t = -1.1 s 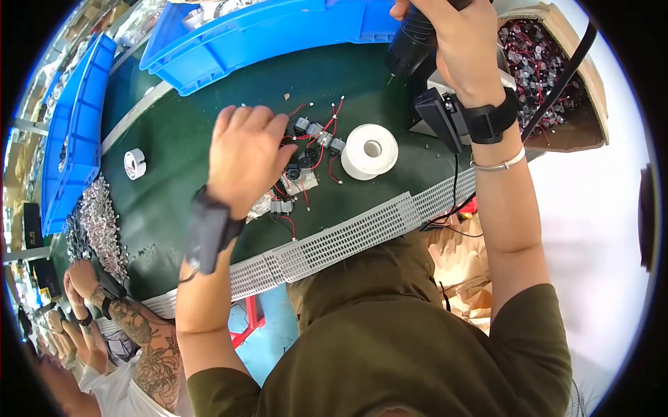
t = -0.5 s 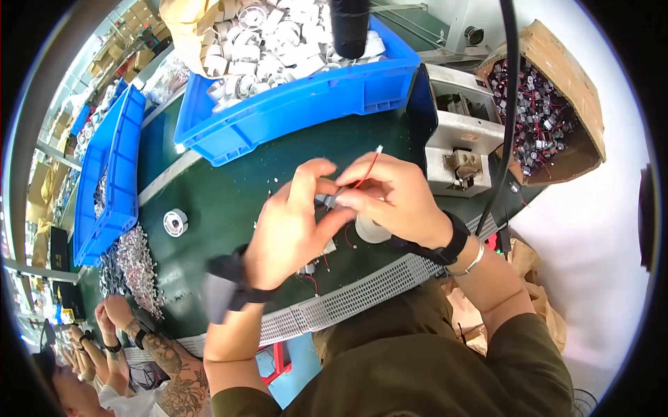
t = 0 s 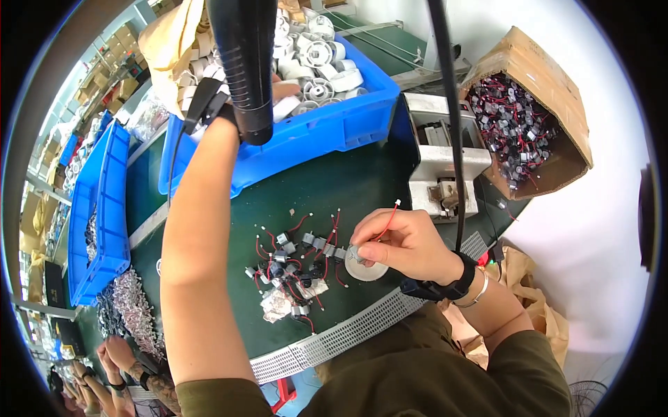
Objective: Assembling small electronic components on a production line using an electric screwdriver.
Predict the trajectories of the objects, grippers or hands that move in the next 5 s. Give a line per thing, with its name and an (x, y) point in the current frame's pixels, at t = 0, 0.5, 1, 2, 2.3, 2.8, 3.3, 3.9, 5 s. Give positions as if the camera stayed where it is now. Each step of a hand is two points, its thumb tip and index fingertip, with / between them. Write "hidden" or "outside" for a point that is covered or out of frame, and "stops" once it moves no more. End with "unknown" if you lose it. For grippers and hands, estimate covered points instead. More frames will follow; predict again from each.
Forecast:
black electric screwdriver: (245, 63) (245, 63) (245, 63) (245, 63) (412, 115) (484, 152) (499, 166) (424, 182) (440, 177)
small grey motor with red wire: (359, 253) (398, 232) (371, 240) (368, 253) (362, 251) (358, 253) (357, 253) (369, 251) (353, 247)
round white plastic housing: (284, 106) (365, 258) (380, 270) (375, 265) (379, 258) (377, 254) (377, 256) (377, 264) (351, 268)
left hand: (295, 86)/(277, 82) (361, 270)/(339, 229) (379, 271)/(363, 222) (371, 276)/(371, 255) (364, 271)/(362, 253) (355, 271)/(358, 251) (356, 272)/(358, 253) (374, 268)/(370, 252) (356, 262)/(348, 246)
right hand: (363, 254)/(354, 244) (402, 246)/(398, 218) (381, 247)/(370, 230) (277, 110)/(293, 85) (470, 73)/(457, 69) (490, 144)/(495, 115) (488, 184)/(503, 151) (399, 208)/(399, 151) (441, 150)/(414, 123)

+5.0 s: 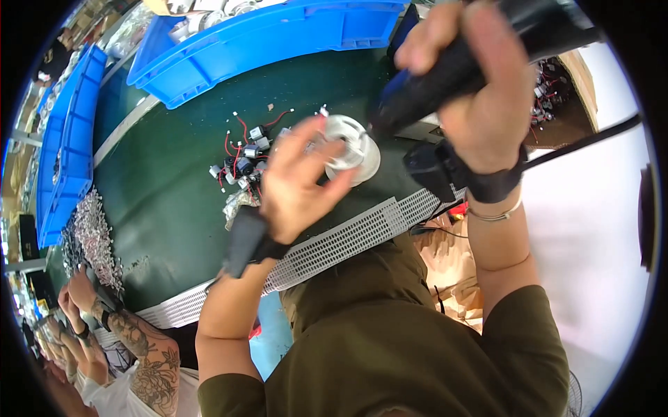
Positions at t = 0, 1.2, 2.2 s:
black electric screwdriver: (454, 71) outside outside
round white plastic housing: (342, 143) (125, 159) hidden
small grey motor with red wire: hidden (290, 118) (395, 118)
left hand: (339, 165)/(333, 141) (274, 124)/(287, 111) (193, 27)/(192, 16)
right hand: (477, 2)/outside (311, 135)/(298, 90) (392, 134)/(388, 109)

